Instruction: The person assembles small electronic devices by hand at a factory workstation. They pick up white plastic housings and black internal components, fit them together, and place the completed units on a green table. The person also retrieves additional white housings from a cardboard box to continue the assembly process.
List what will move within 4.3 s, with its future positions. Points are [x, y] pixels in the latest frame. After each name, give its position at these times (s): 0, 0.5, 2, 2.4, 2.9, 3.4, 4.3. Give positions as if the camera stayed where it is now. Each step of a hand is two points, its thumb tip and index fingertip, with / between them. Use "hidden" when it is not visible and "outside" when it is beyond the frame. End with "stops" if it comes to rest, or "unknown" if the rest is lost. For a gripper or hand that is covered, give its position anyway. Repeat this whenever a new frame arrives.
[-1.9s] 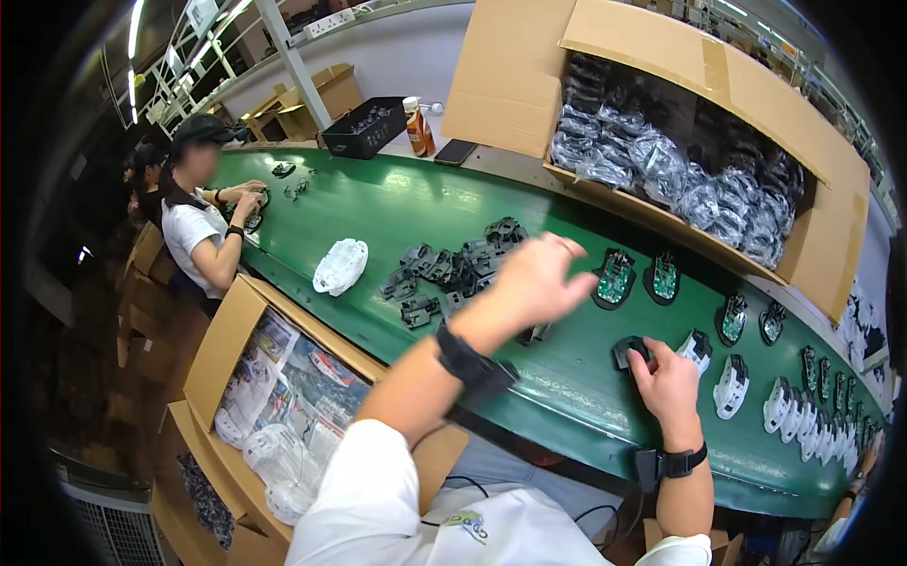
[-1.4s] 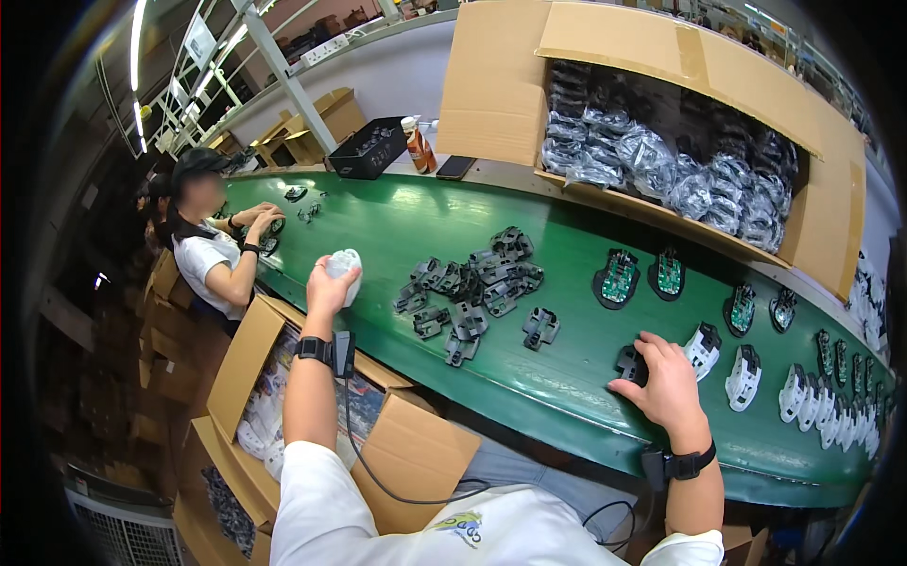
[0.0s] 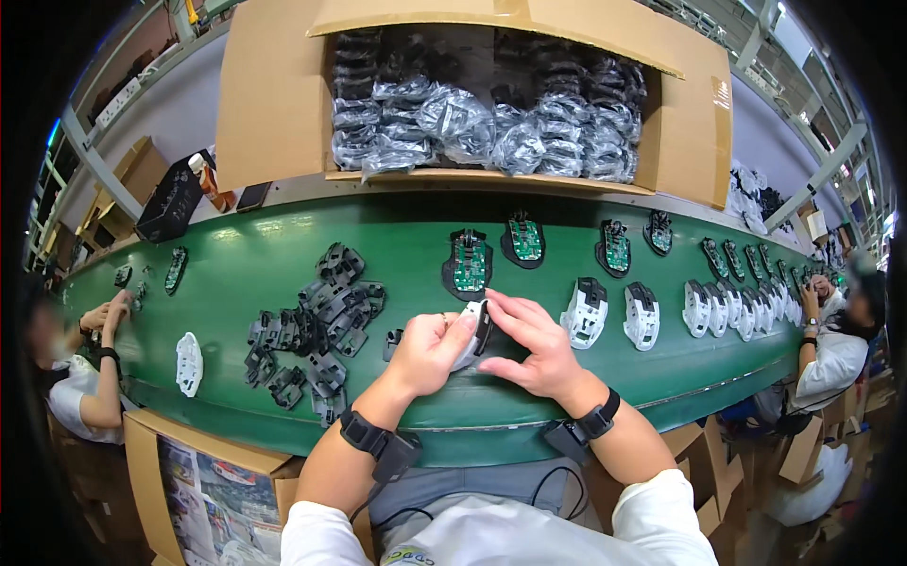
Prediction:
white mouse housing: [466, 334] [473, 341] [575, 327] stops
white mouse housing: [188, 364] [188, 364] [188, 364] [188, 364] [197, 359] [276, 326] [467, 325]
black plastic button piece: [483, 328] [507, 338] [571, 299] stops
black plastic button piece: [393, 344] [393, 344] [479, 348] [475, 353] [468, 355] [452, 375] [499, 320]
left hand: [470, 319]/[474, 342] [491, 351]/[479, 333] [469, 346]/[485, 350] [259, 300]/[224, 287] [197, 362]/[183, 347] [291, 351]/[253, 295] [474, 345]/[464, 298]
right hand: [482, 366]/[491, 303] [477, 365]/[486, 318] [470, 396]/[474, 321] [472, 381]/[476, 326] [472, 386]/[474, 332] [453, 402]/[446, 358] [496, 346]/[501, 288]

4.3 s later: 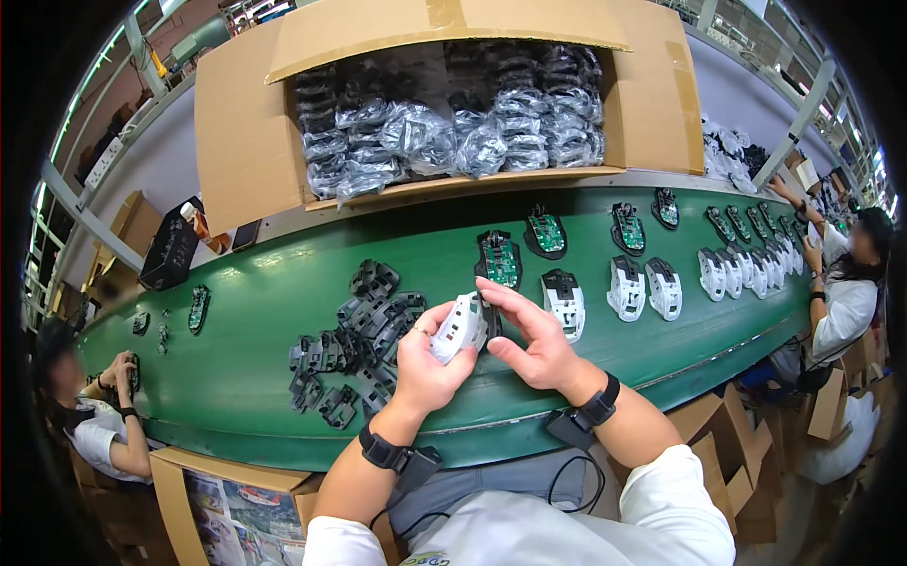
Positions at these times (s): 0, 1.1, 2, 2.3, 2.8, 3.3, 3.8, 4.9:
white mouse housing: [459, 328] [467, 332] [523, 348] hidden hidden hidden hidden hidden
black plastic button piece: [492, 320] [486, 331] [513, 316] hidden hidden hidden hidden hidden
pile of black plastic pieces: [354, 342] [354, 342] [354, 342] [364, 336] [320, 366] [208, 379] [215, 402] [215, 402]
newspaper sheet: [244, 521] [244, 521] [244, 521] [244, 521] [244, 521] [244, 521] [244, 521] [256, 558]
left hand: [471, 347]/[456, 303] [468, 348]/[462, 318] [485, 364]/[479, 330] [432, 422]/[422, 348] [330, 412]/[314, 352] [205, 405]/[166, 362] outside outside
right hand: [490, 345]/[487, 288] [469, 363]/[475, 315] [526, 296]/[530, 286] [461, 370]/[447, 289] [418, 397]/[371, 325] [239, 398]/[228, 345] [286, 531]/[260, 518] [306, 537]/[265, 518]

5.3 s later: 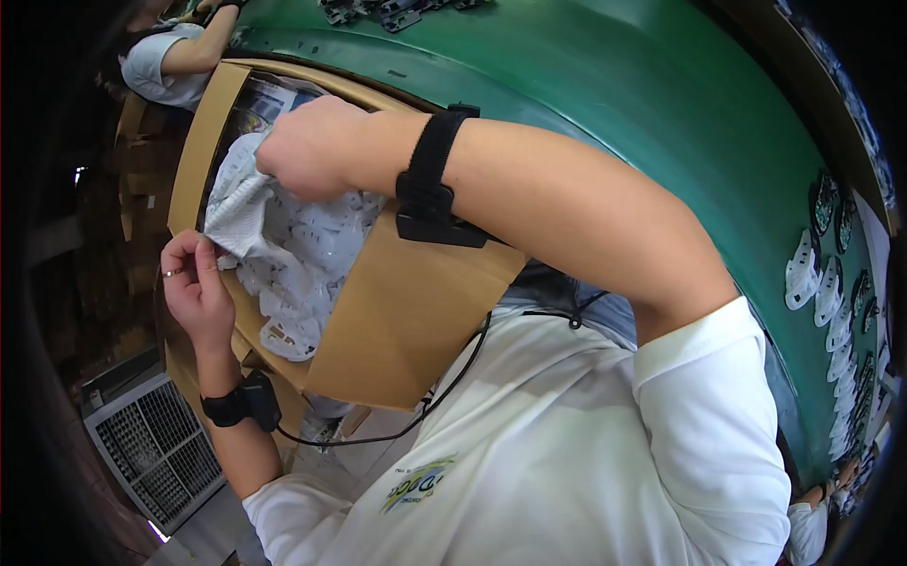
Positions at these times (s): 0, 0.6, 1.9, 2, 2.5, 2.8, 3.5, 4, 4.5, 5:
newspaper sheet: [248, 198] [153, 185] hidden hidden hidden hidden hidden hidden hidden hidden
cardboard box of white housings: [319, 241] [319, 241] [381, 167] [398, 177] [406, 199] [311, 211] stops
large bunch of white housings: hidden hidden hidden hidden [309, 207] [309, 207] [347, 193] [341, 196] outside [332, 2]
left hand: [201, 243]/[199, 240] [98, 234]/[94, 217] [404, 296]/[389, 293] [398, 295]/[385, 294] [408, 340]/[393, 329] [362, 494]/[380, 465] [361, 218]/[333, 201] [365, 223]/[316, 206] [269, 9]/outside outside
right hand: [298, 188]/[286, 178] [114, 109]/[138, 99] [409, 193]/[409, 193] [411, 209]/[406, 206] [372, 202]/[330, 147] [366, 206]/[340, 135] [379, 211]/[354, 159] [384, 208]/[325, 172] [282, 17]/outside outside

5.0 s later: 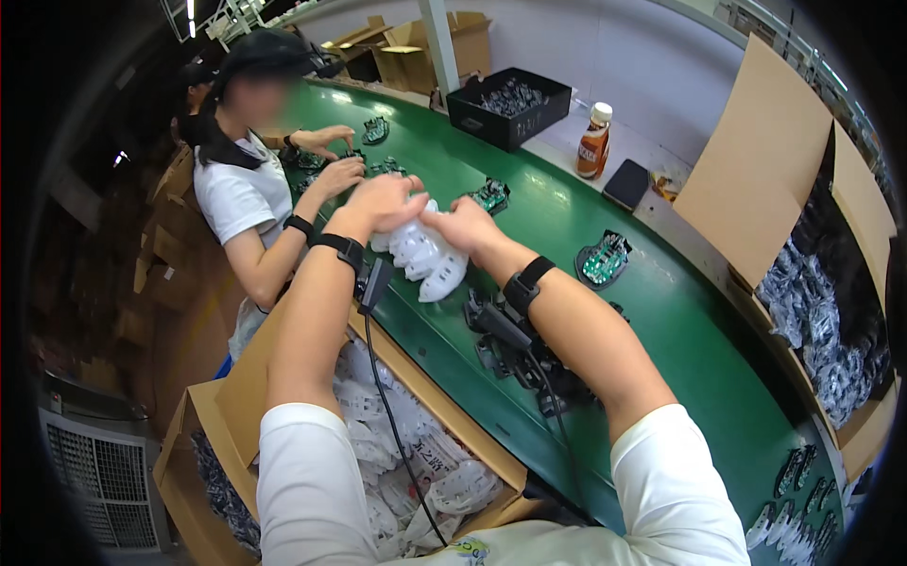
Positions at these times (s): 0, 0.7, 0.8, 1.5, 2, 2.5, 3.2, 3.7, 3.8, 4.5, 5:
small bunch of white housings: hidden [380, 536] [392, 537] [378, 480] [382, 218] [374, 228] hidden hidden hidden hidden hidden
small bunch of white housings: [463, 488] [463, 488] [445, 503] [456, 439] [514, 239] [476, 244] [486, 243] stops
white mouse housing: [442, 279] [472, 307] [472, 307] [472, 307] [472, 307] [472, 307] [474, 278] [706, 439] [707, 434] [678, 445] [673, 478]
black plastic button piece: hidden hidden hidden hidden hidden hidden [636, 400] [707, 447] [703, 452] [700, 462] [690, 480]
left hand: [424, 202]/[415, 189] [391, 548]/[378, 502] [422, 545]/[415, 495] [377, 520]/[377, 472] [399, 240]/[367, 226] [376, 244]/[351, 222] [474, 292]/[466, 263] [715, 435]/[723, 399] [714, 432]/[719, 401] [681, 450]/[682, 424] [680, 487]/[683, 464]
right hand: [418, 213]/[447, 213] [479, 520]/[429, 486] [477, 513]/[431, 485] [452, 474]/[424, 432] [521, 207]/[530, 224] [483, 214]/[508, 233] [625, 416]/[640, 386] [725, 444]/[722, 436] [727, 456]/[720, 441] [677, 482]/[712, 439] [662, 495]/[685, 454]

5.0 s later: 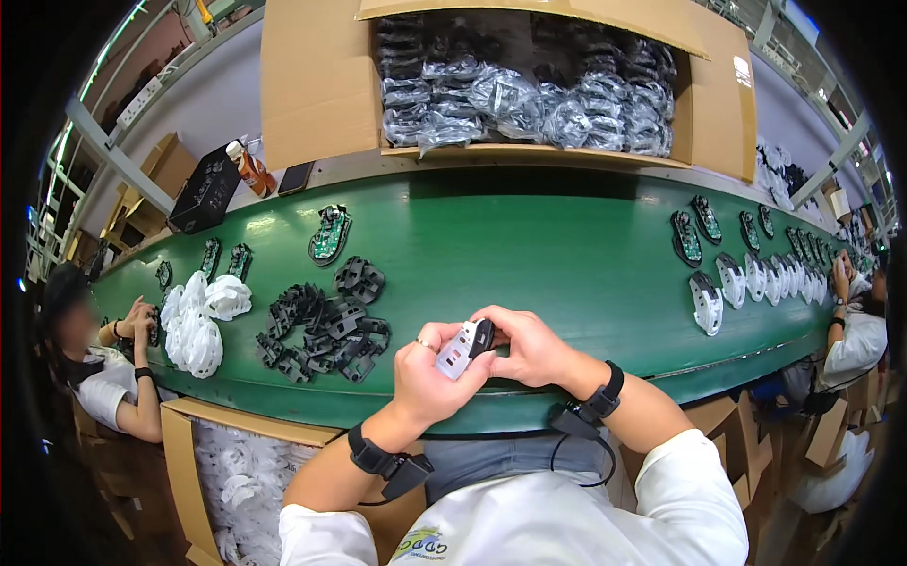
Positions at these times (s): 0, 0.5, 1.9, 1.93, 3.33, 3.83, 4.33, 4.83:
white mouse housing: [459, 350] [459, 350] [657, 311] stops
black plastic button piece: [483, 337] [467, 341] [661, 283] stops
white mouse housing: hidden hidden [299, 258] [326, 260] [555, 389] [372, 313] [465, 347] [450, 352]
white mouse housing: hidden hidden [306, 260] [332, 264] [523, 375] [429, 361] [486, 351] [476, 359]
black plastic button piece: hidden hidden [480, 296] [482, 297] [493, 259] [504, 273] [513, 273] [514, 277]
left hand: [483, 351]/[462, 329] [443, 325]/[442, 326] [283, 255]/[289, 243] [304, 252]/[312, 240] [536, 418]/[555, 399] [385, 345]/[382, 315] [473, 374]/[466, 333] [489, 387]/[456, 339]
right hand: [470, 371]/[466, 319] [473, 343]/[464, 327] [510, 313]/[503, 300] [500, 318]/[502, 301] [482, 275]/[495, 242] [496, 288]/[503, 253] [502, 288]/[507, 253] [505, 293]/[509, 257]

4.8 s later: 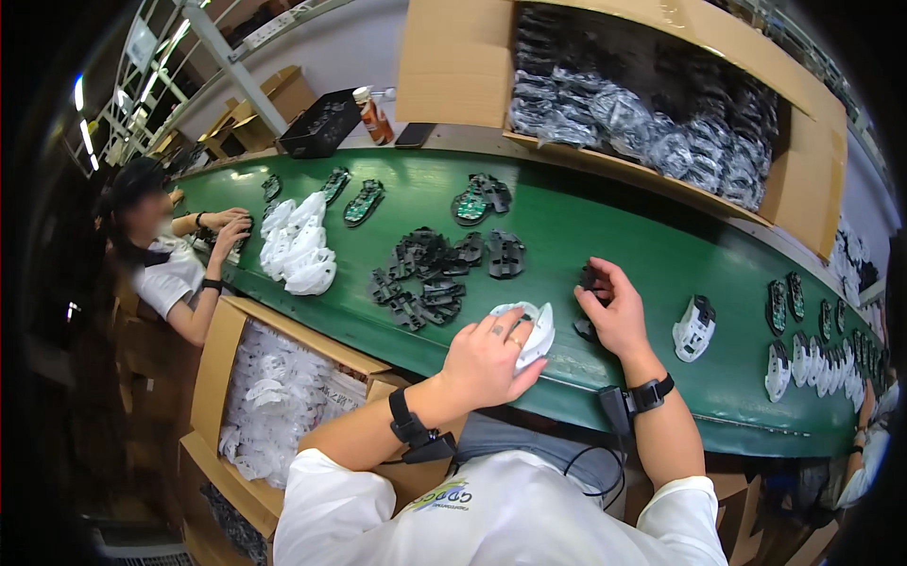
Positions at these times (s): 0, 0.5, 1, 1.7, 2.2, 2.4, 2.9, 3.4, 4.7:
white mouse housing: [516, 325] [359, 225] [527, 280] [499, 295] [515, 305] [507, 307] [515, 329] [502, 324] [688, 313]
white mouse housing: [537, 337] [371, 223] [393, 228] [393, 228] [393, 228] [393, 228] [393, 228] [393, 228] [539, 318]
black plastic button piece: [591, 280] [590, 275] [553, 290] [551, 298] [548, 302] [532, 306] [545, 323] [525, 328] [706, 298]
left hand: [539, 369]/[525, 316] [384, 226]/[350, 213] [517, 308]/[518, 292] [498, 301]/[496, 268] [519, 313]/[514, 280] [520, 318]/[513, 284] [532, 350]/[524, 303] [514, 316]/[519, 308] [528, 342]/[545, 296]
right hand: [579, 292]/[592, 262] [580, 291]/[594, 255] [548, 304]/[547, 273] [541, 319]/[550, 272] [543, 328]/[549, 278] [526, 339]/[537, 282] [523, 348]/[531, 318] [528, 343]/[527, 320] [596, 340]/[592, 305]

